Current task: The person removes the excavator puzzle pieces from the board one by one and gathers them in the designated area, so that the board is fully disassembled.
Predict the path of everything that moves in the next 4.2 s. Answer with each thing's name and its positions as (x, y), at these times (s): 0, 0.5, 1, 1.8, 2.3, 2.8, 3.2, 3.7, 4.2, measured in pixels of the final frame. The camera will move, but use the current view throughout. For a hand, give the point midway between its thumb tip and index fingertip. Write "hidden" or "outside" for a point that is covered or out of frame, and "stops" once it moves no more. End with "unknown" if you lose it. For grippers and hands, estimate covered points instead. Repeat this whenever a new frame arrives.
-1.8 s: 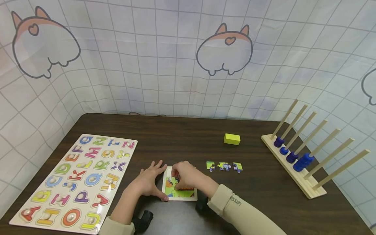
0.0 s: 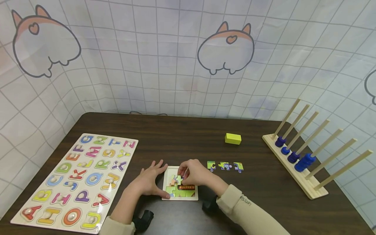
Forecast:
green and orange puzzle piece: (177, 180) (192, 177) (203, 176) (213, 177) stops
right hand: (180, 177) (195, 175) (206, 174) (216, 174) (216, 174) (215, 174) (215, 173) (209, 173) (196, 176)

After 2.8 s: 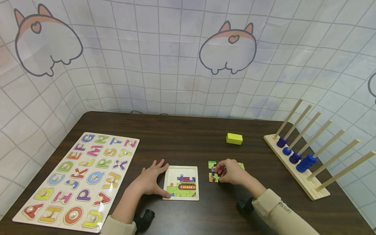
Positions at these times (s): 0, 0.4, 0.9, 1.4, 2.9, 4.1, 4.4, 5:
purple and red puzzle piece: (183, 180) (183, 180) (183, 180) (183, 180) (183, 180) (184, 178) (189, 178) (198, 178)
right hand: (216, 174) (216, 173) (210, 173) (197, 176) (181, 179) (183, 179) (188, 178) (198, 174)

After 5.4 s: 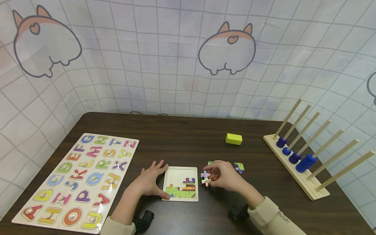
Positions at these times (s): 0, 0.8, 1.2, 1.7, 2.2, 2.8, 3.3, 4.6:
purple and red puzzle piece: (206, 178) (223, 177) (228, 178) stops
right hand: (205, 174) (221, 175) (226, 175) (226, 176) (226, 176) (221, 176) (211, 178) (190, 181)

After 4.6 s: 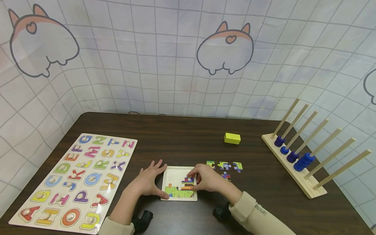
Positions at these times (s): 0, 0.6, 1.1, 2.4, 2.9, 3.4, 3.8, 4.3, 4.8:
puzzle piece with purple body and striped track: (189, 181) (188, 181) (189, 180) (205, 179) (218, 178) (232, 177) (238, 179) stops
right hand: (189, 181) (188, 180) (187, 181) (206, 178) (219, 177) (232, 176) (238, 177) stops

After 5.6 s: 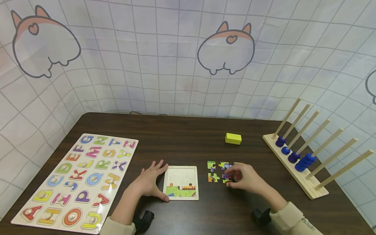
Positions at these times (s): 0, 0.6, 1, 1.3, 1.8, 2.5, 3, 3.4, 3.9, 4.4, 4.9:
right hand: (224, 177) (208, 179) (197, 178) (189, 179) (181, 180) (173, 183) (172, 184) (172, 185) (172, 184) (172, 185) (175, 184)

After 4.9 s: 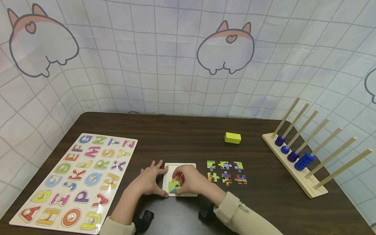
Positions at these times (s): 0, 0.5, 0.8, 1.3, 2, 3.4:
green puzzle piece with blue corner: (173, 187) (183, 186) (191, 186) (205, 189) (214, 191) (213, 192)
right hand: (175, 184) (184, 184) (192, 183) (205, 186) (213, 188) (209, 187)

